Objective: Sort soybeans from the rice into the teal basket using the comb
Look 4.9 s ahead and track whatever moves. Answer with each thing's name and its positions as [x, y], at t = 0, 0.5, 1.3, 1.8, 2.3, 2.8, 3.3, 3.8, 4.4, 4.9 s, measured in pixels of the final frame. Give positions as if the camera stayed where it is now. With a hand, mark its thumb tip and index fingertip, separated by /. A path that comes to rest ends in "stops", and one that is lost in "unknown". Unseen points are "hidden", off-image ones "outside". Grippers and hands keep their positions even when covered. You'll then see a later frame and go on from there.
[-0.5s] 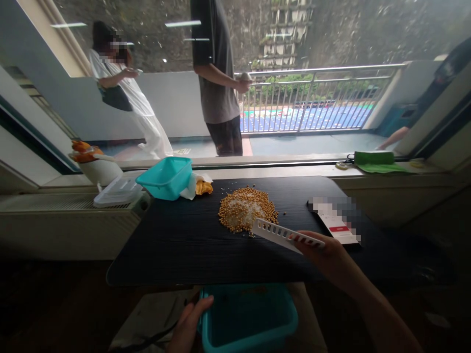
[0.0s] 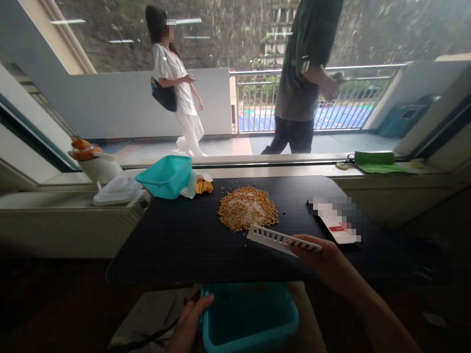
white slotted plastic comb: [284, 243] [292, 239] [292, 237] [286, 245] [264, 284] [273, 229] [262, 250] [267, 231] [264, 271] [260, 227]
teal plastic basket: [249, 316] [247, 316] [250, 317] [251, 316] [243, 317] [246, 315] [244, 315] [240, 315] [239, 314] [236, 314]
left hand: [210, 292]/[209, 296] [209, 294]/[206, 298] [210, 294]/[207, 298] [212, 293]/[209, 296] [207, 293]/[204, 295] [207, 293]/[204, 296] [206, 293]/[204, 295] [203, 293]/[201, 297] [203, 293]/[200, 295] [199, 293]/[196, 294]
right hand: [291, 246]/[285, 247] [300, 246]/[294, 245] [299, 242]/[293, 241] [294, 252]/[287, 251] [276, 278]/[273, 289] [281, 234]/[276, 234] [272, 254]/[267, 258] [274, 236]/[271, 237] [273, 267]/[270, 276] [265, 232]/[263, 235]

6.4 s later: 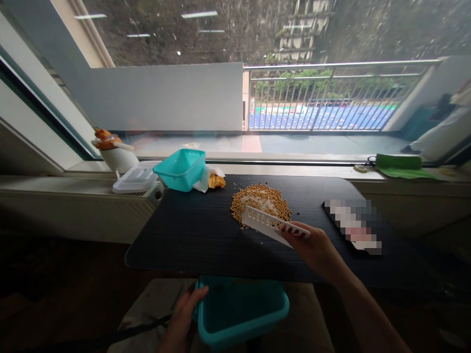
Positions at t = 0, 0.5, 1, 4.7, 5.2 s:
white slotted plastic comb: [274, 226] [269, 231] [245, 256] [320, 238] [301, 282]
teal plastic basket: [242, 308] [239, 306] [230, 305] hidden hidden
left hand: [207, 285]/[206, 287] [204, 285]/[204, 284] [197, 286]/[197, 283] unknown
right hand: [281, 232]/[277, 234] [276, 237]/[273, 238] [257, 260]/[249, 264] [330, 245]/[325, 242] [317, 283]/[308, 283]

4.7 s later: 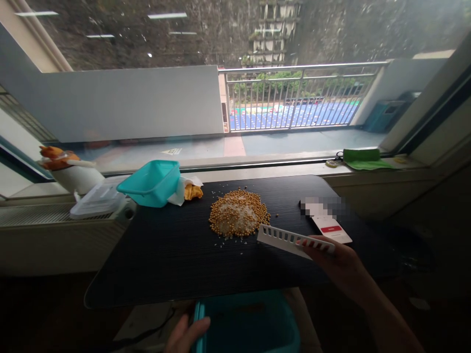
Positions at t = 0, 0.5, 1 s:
white slotted plastic comb: [295, 242] [278, 293] [245, 319]
right hand: [304, 248]/[300, 245] [292, 293]/[285, 292] [267, 316]/[261, 318]

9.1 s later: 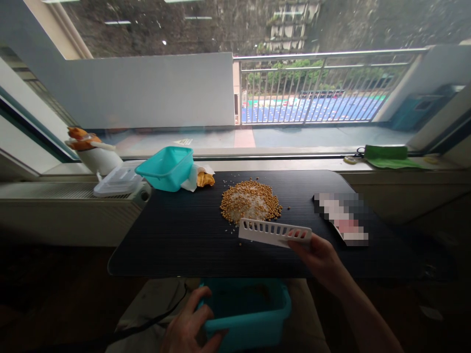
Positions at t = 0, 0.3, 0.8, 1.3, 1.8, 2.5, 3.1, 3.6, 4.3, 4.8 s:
white slotted plastic comb: [274, 233] [271, 270] [297, 222] [295, 233] [287, 262] [272, 220] [261, 243] [255, 214] [255, 224] [237, 237]
teal plastic basket: [244, 310] [244, 310] [251, 311] [252, 311] [253, 311] [246, 310] [241, 310] [234, 309] [232, 309] [222, 308]
left hand: [214, 323]/[210, 328] [214, 324]/[210, 327] [219, 326]/[214, 329] [216, 327]/[216, 331] [220, 325]/[218, 329] [213, 326]/[212, 327] [207, 323]/[207, 325] [203, 323]/[201, 328] [202, 322]/[200, 328] [193, 318]/[192, 324]
right hand: [288, 242]/[283, 239] [291, 271]/[283, 272] [310, 232]/[308, 228] [310, 244]/[305, 238] [305, 265]/[297, 260] [286, 228]/[283, 226] [278, 249]/[272, 248] [269, 224]/[265, 222] [270, 232]/[267, 234] [251, 243]/[247, 243]

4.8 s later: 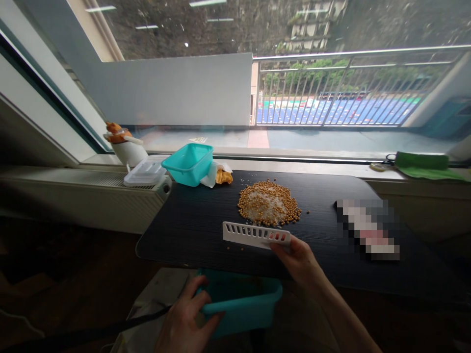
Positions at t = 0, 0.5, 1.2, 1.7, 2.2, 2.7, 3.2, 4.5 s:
white slotted plastic comb: [256, 235] [292, 232] [282, 241] [310, 227] [303, 224] [301, 229] [283, 255] [302, 241]
teal plastic basket: [238, 302] [246, 303] [247, 304] [257, 308] stops
left hand: [210, 308]/[209, 313] [220, 310]/[218, 315] [220, 310]/[218, 316] [224, 316]/[224, 319] [226, 319]/[228, 320] [226, 316]/[228, 319] [225, 316]/[224, 320] [227, 317]/[226, 322]
right hand: [270, 242]/[265, 242] [304, 247]/[300, 240] [298, 251]/[292, 248] [321, 241]/[317, 235] [316, 237]/[313, 233] [313, 241]/[312, 239] [303, 261]/[295, 257] [317, 252]/[311, 246]

